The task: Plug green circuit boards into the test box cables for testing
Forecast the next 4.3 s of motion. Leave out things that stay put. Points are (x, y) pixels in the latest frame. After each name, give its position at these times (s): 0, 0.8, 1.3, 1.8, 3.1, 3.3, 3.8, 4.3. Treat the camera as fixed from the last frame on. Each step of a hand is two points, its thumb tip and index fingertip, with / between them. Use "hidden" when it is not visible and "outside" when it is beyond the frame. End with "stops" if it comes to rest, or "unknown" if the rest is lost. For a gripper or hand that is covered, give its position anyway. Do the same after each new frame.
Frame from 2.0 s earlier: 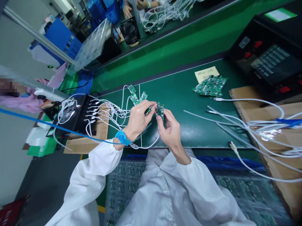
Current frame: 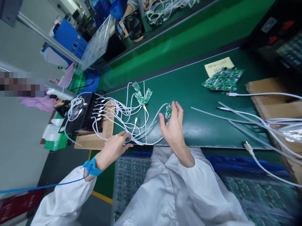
green circuit board: (127, 141) (124, 138) (117, 138) (109, 134) (112, 131) (113, 131) (115, 132) (116, 133)
white USB test cable: (135, 126) (135, 126) (126, 126) (131, 131) (120, 147) (121, 146) stops
left hand: (131, 144)/(129, 141) (130, 139)/(132, 139) (126, 139)/(126, 139) (118, 127)/(123, 127) (109, 111)/(110, 123) (112, 114)/(111, 125) (115, 116)/(113, 127) (116, 116)/(115, 128)
right hand: (161, 114)/(170, 100) (144, 140)/(139, 140) (130, 139)/(129, 134) (129, 133)/(125, 132) (118, 148)/(118, 155) (119, 146)/(117, 152) (119, 146)/(117, 153) (121, 145)/(120, 151)

